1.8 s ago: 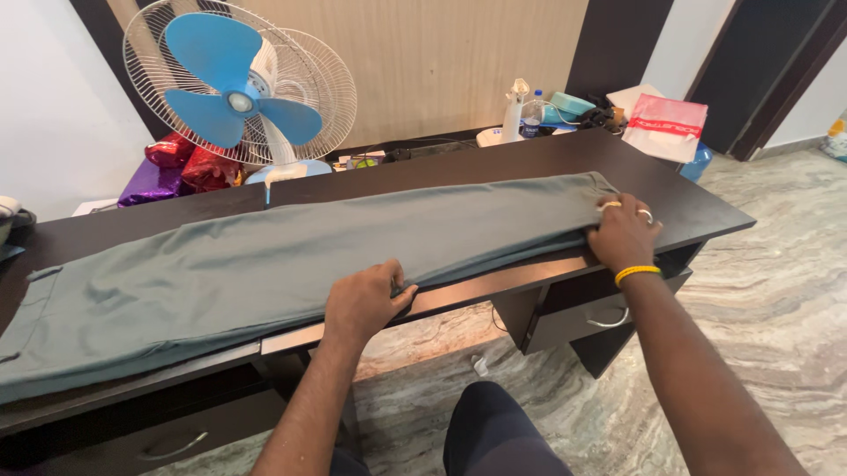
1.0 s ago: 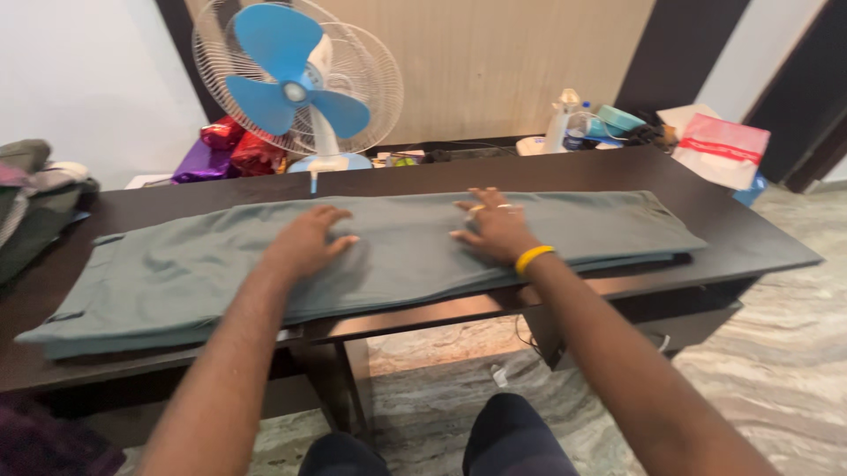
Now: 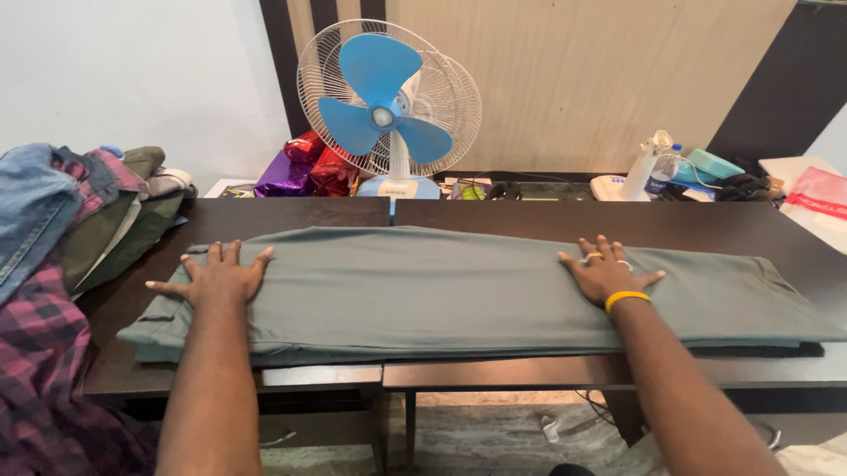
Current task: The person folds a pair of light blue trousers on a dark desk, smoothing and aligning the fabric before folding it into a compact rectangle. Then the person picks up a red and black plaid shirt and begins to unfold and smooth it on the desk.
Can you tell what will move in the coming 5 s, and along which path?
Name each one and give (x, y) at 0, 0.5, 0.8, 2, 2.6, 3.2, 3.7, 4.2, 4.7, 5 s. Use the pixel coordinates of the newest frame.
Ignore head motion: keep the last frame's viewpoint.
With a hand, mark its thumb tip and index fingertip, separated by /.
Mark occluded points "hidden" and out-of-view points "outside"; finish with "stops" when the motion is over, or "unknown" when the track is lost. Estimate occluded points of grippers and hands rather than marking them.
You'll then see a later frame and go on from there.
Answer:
grey-blue trousers: (450, 291) (472, 286) (464, 296) (454, 300) (450, 292) (457, 291) (461, 291) (467, 291) (495, 292) (511, 294)
left hand: (266, 249)/(233, 241) (356, 240)/(335, 223) (264, 251)/(231, 238) (244, 398)/(254, 326) (187, 393)/(207, 366) (128, 317)/(81, 333) (176, 319)/(168, 314) (239, 224)/(192, 185) (394, 316)/(419, 285) (340, 346)/(379, 311)
right hand: (562, 257)/(584, 238) (615, 252)/(638, 232) (687, 273)/(710, 255) (466, 362)/(458, 306) (426, 358)/(431, 301) (293, 383)/(277, 345) (298, 407)/(279, 350) (408, 247)/(391, 225) (495, 260)/(493, 248) (564, 224)/(522, 241)

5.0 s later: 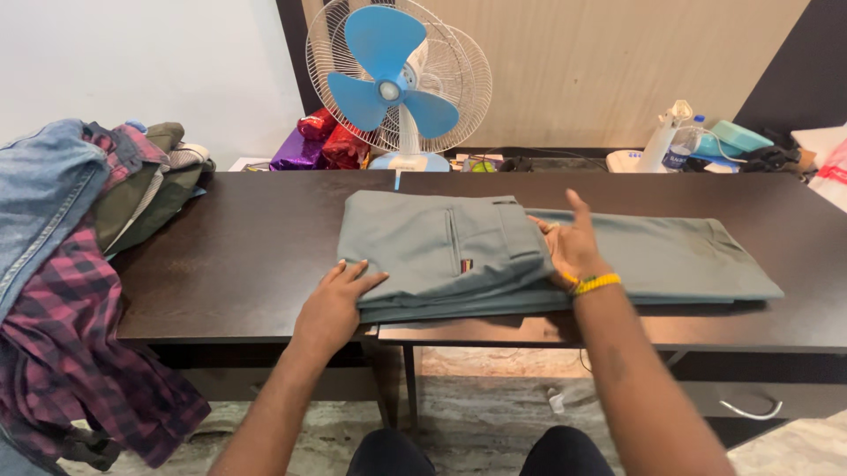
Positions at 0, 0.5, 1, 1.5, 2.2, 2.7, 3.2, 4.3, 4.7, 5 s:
grey-blue trousers: (510, 258) (479, 255) (408, 246) (461, 241) (475, 245) (456, 240) (463, 252) (472, 242) (474, 248) (465, 248)
left hand: (345, 304)/(382, 273) (297, 274)/(311, 236) (239, 295)/(227, 256) (345, 294)/(353, 239) (320, 286)/(362, 256) (287, 302)/(326, 262) (332, 291)/(334, 264) (449, 232)/(421, 208) (381, 219)/(338, 192) (351, 222)/(346, 193)
right hand: (563, 190)/(523, 209) (466, 247)/(478, 207) (410, 249)/(411, 208) (541, 229)/(529, 197) (581, 244)/(574, 213) (575, 219)/(565, 190) (591, 249)/(594, 230) (585, 242)/(589, 201) (593, 261)/(601, 226) (594, 243)/(589, 211)

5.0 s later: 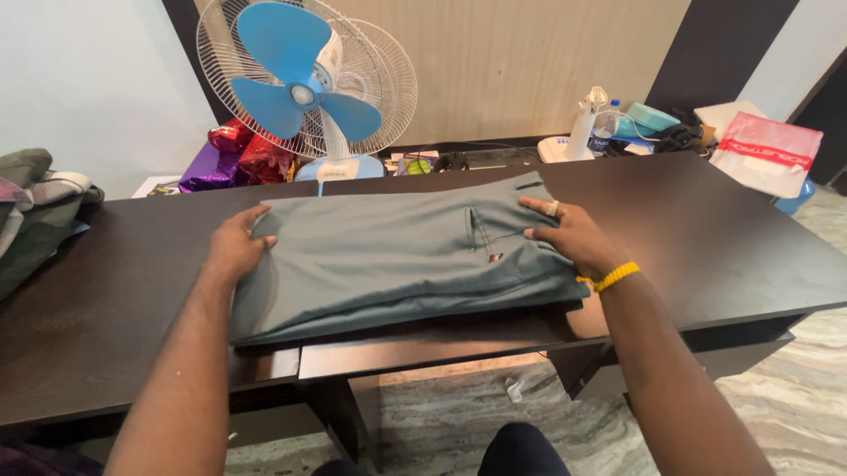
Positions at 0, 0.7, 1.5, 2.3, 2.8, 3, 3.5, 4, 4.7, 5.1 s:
grey-blue trousers: (401, 257) (418, 266) (426, 254) (389, 265) (326, 274) (313, 277) (356, 268) (379, 256) (407, 257) (410, 268)
left hand: (275, 241)/(266, 209) (450, 266)/(427, 218) (361, 260)/(357, 246) (287, 272)/(208, 255) (176, 297)/(168, 264) (151, 260)/(158, 252) (423, 274)/(395, 223) (388, 322)/(331, 267) (330, 331)/(357, 286) (332, 330)/(355, 287)
right hand: (528, 239)/(521, 206) (402, 232)/(410, 209) (463, 232)/(490, 202) (358, 276)/(380, 226) (285, 301)/(295, 248) (246, 273)/(263, 231) (391, 233)/(381, 187) (404, 226)/(382, 199) (460, 242)/(452, 209) (462, 295)/(461, 229)

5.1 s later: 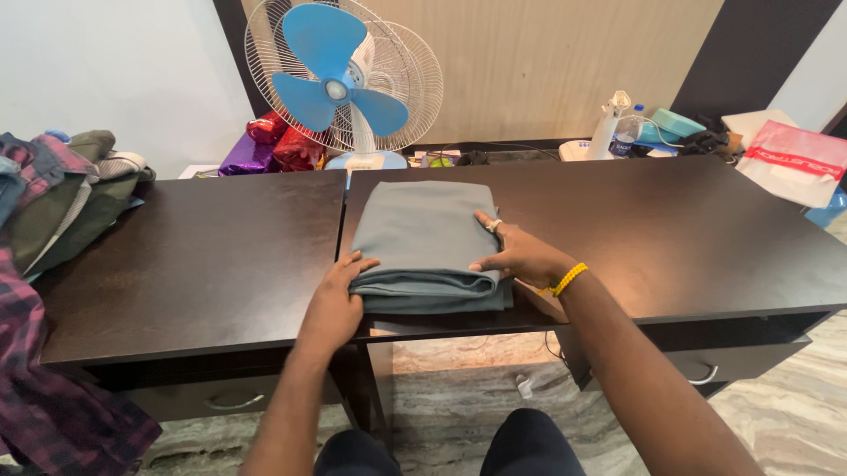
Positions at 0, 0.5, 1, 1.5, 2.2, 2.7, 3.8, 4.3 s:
grey-blue trousers: (426, 245) (431, 257) (435, 261) (438, 263) (444, 254) (439, 254) (562, 200) (650, 182)
left hand: (352, 297)/(375, 260) (440, 220)/(400, 187) (463, 292)/(421, 248) (428, 258)/(420, 222) (426, 230)/(413, 206) (426, 261)/(423, 228) (530, 254)/(537, 218) (614, 223)/(626, 200)
right hand: (473, 270)/(474, 212) (439, 192)/(408, 180) (400, 247)/(389, 228) (447, 235)/(456, 213) (436, 236)/(445, 207) (451, 262)/(447, 236) (578, 247)/(578, 215) (668, 226)/(667, 198)

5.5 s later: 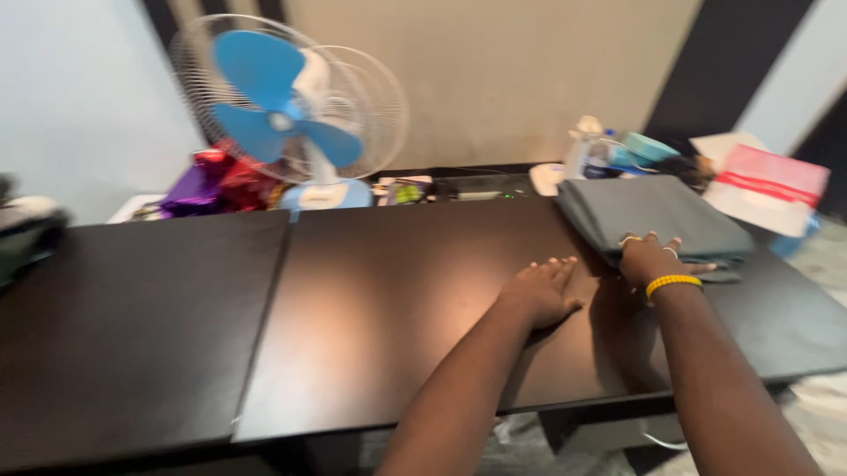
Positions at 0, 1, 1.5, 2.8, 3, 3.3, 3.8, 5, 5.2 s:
left hand: (581, 303)/(569, 257) (41, 384)/(27, 336) outside outside outside outside outside outside outside
right hand: (629, 258)/(620, 237) (70, 373)/(62, 344) outside (39, 194)/(22, 186) (13, 198)/(6, 208) outside (144, 248)/(165, 244) (36, 343)/(55, 334) (84, 314)/(99, 309)

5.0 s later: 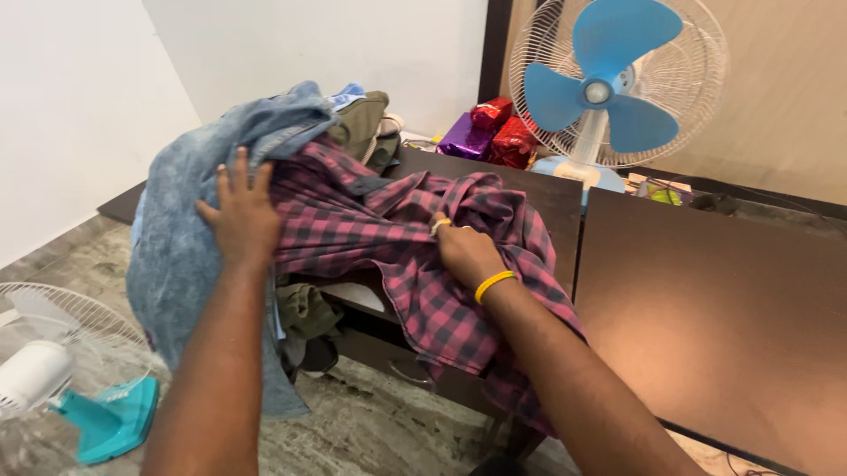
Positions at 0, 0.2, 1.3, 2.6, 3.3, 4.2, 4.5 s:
red and black plaid shirt: (430, 251) (436, 250) (464, 246) (628, 266) (653, 265) (648, 259) (627, 266)
blue denim garment: (199, 225) (202, 220) (343, 132) stops
left hand: (262, 197)/(268, 165) (244, 190)/(254, 158) (363, 214)/(352, 206) (556, 282)/(550, 275) (521, 209)/(518, 166) (542, 237)/(514, 211) (588, 241)/(594, 214)
right hand: (442, 233)/(443, 230) (473, 224)/(472, 223) (460, 264)/(478, 188) (713, 317)/(741, 252) outside/(824, 291) outside (775, 334)/(775, 303)

